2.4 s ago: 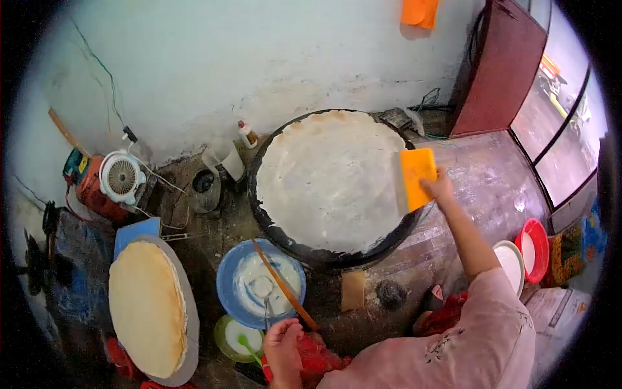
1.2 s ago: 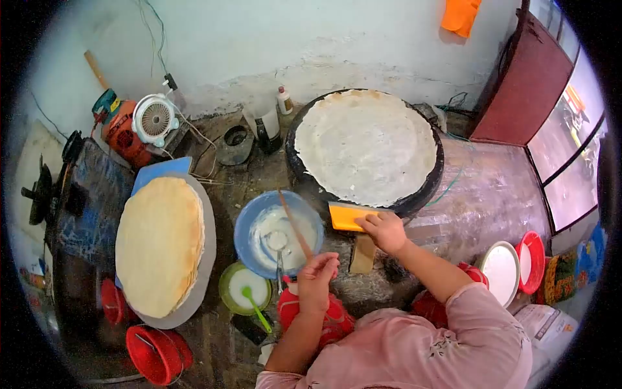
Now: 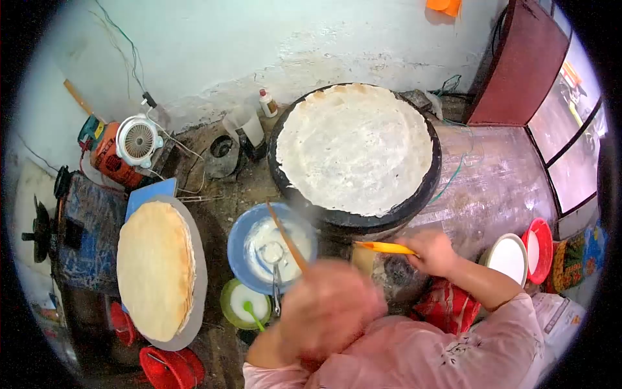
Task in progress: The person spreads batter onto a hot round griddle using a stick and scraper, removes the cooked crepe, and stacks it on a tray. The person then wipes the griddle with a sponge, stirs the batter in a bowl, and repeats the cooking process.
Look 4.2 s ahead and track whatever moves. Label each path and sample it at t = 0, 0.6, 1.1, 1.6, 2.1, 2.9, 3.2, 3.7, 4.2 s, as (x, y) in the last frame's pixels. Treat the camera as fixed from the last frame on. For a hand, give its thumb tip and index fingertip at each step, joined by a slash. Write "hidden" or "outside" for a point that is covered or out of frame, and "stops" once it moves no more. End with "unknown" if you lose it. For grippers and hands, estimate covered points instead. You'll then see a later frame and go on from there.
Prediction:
orange scraper: (385, 248) (359, 215) (330, 192) (355, 210) (412, 229) (342, 144) (296, 119) (285, 207) (279, 268)
large thin crepe: (354, 149) (359, 134) (365, 122) (365, 122) (354, 170) (258, 219) (236, 197) (119, 296) (144, 279)
left hand: (355, 304)/(366, 292) (335, 171)/(333, 172) (340, 124)/(337, 124) (348, 163)/(354, 148) (314, 221)/(312, 215) (165, 179)/(164, 168) (146, 170)/(146, 165) (118, 343)/(110, 341) (150, 337)/(147, 331)
right hand: (410, 257)/(401, 242) (378, 224)/(364, 212) (341, 196)/(337, 192) (379, 213)/(368, 201) (438, 232)/(430, 214) (340, 99)/(342, 71) (255, 70)/(252, 60) (174, 277)/(151, 278) (249, 241)/(236, 222)

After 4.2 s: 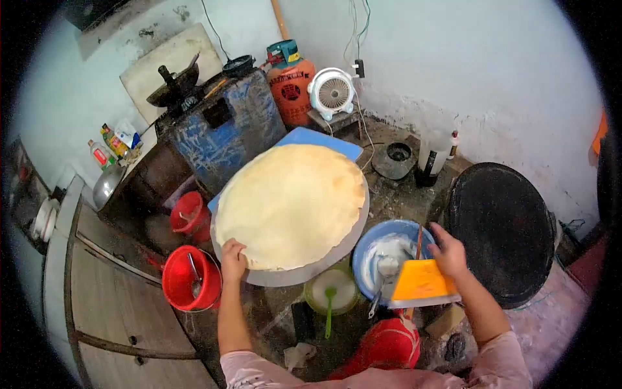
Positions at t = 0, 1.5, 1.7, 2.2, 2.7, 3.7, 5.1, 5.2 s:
orange scraper: (421, 283) (319, 202) (287, 238) stops
round tray stacked with crepes: (292, 214) (292, 214) (292, 214) (289, 216) (288, 233) (282, 214) stops
left hand: (238, 254)/(241, 247) (306, 225)/(310, 223) (349, 255)/(350, 252) (343, 251)/(342, 247) (296, 306)/(299, 299) (301, 352)/(297, 350) unknown
right hand: (432, 248)/(434, 226) (430, 296)/(426, 296) (435, 312)/(431, 312) (438, 324)/(433, 324) (423, 323)/(418, 324) (436, 340)/(433, 341) unknown

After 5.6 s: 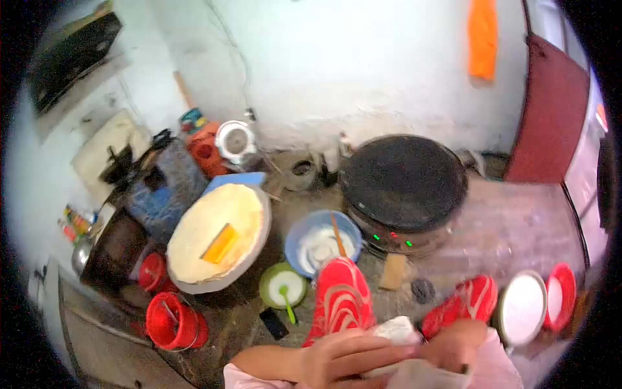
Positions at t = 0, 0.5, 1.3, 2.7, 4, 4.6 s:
white cloth: (408, 360) (492, 365) (296, 365) hidden hidden hidden
tan sponge: (393, 271) (393, 271) (393, 271) (380, 244) (375, 141) (410, 142)
left hand: (389, 385)/(409, 355) (454, 385)/(481, 364) outside/(304, 386) (312, 257)/(300, 242) (341, 218)/(332, 215) (328, 231)/(325, 225)
right hand: outside outside outside (389, 256)/(387, 234) (376, 154)/(377, 152) (411, 148)/(414, 144)

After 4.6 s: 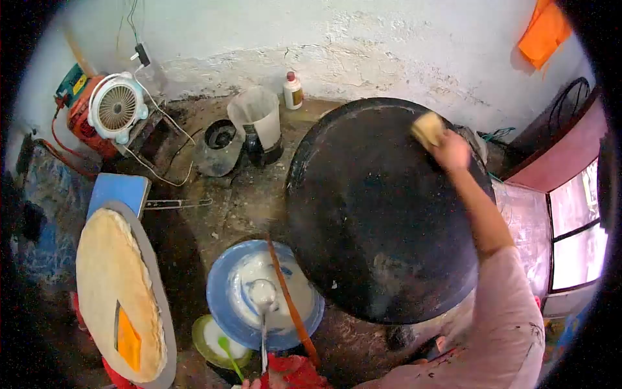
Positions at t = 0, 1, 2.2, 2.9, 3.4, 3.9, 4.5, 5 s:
tan sponge: (428, 129) (372, 324) stops
wooden spreading stick: (291, 303) (291, 303) (366, 266) (369, 343) (472, 297) (273, 380) (241, 354) (245, 354)
green plastic spoon: (231, 358) (231, 358) (231, 358) (231, 358) (231, 358) (235, 362) (240, 368) (241, 358)
left hand: outside/(274, 384) outside outside outside outside (256, 376)/(237, 369) (250, 387)/(248, 382) (251, 376)/(252, 374)
right hand: (433, 148)/(438, 141) (364, 335)/(374, 324) (434, 326)/(435, 304) (397, 380)/(387, 367) (449, 342)/(463, 325) outside (266, 368)/(267, 361) (263, 368)/(259, 362)

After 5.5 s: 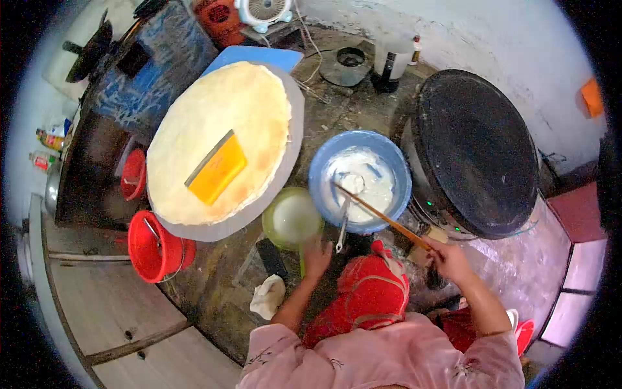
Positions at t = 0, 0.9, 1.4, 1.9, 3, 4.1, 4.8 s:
wooden spreading stick: (386, 219) (440, 246) stops
metal ladle: (346, 210) (358, 177) (339, 190) (365, 200) (362, 219) (363, 209) (362, 213)
left hand: (328, 243)/(317, 237) (364, 192)/(359, 192) (338, 213)/(335, 211) (353, 214)/(347, 213) (349, 231)/(348, 234) (356, 227)/(351, 227) (352, 237)/(349, 236)
right hand: (434, 257)/(424, 241) (468, 292)/(463, 272) stops

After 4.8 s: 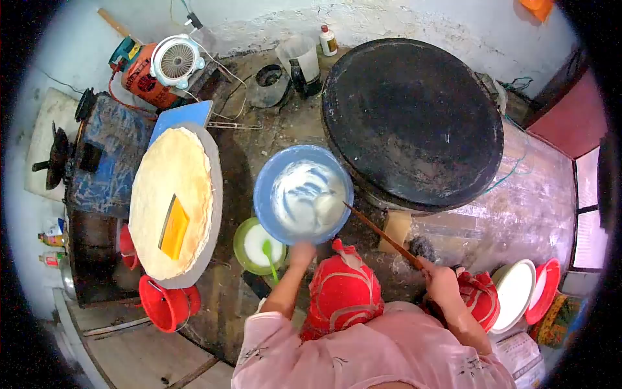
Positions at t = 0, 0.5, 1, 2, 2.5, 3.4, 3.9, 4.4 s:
wooden spreading stick: (386, 237) (385, 239) (402, 215) (396, 125) (387, 130) (400, 96) (383, 87) (406, 86)
metal ladle: (316, 222) (313, 228) (276, 202) (339, 114) (343, 59) (298, 200) stops
left hand: (310, 248)/(308, 248) (305, 242)/(315, 246) (264, 233)/(283, 234) (347, 141)/(349, 142) (337, 82)/(355, 76) (291, 224)/(302, 215) (296, 226)/(304, 219) (297, 226)/(304, 218)
right hand: (429, 275)/(423, 260) (429, 272)/(424, 261) (443, 275)/(442, 266) (432, 169)/(427, 148) (434, 166)/(422, 146) (421, 132)/(417, 116) (416, 122)/(411, 105) (420, 115)/(417, 102)

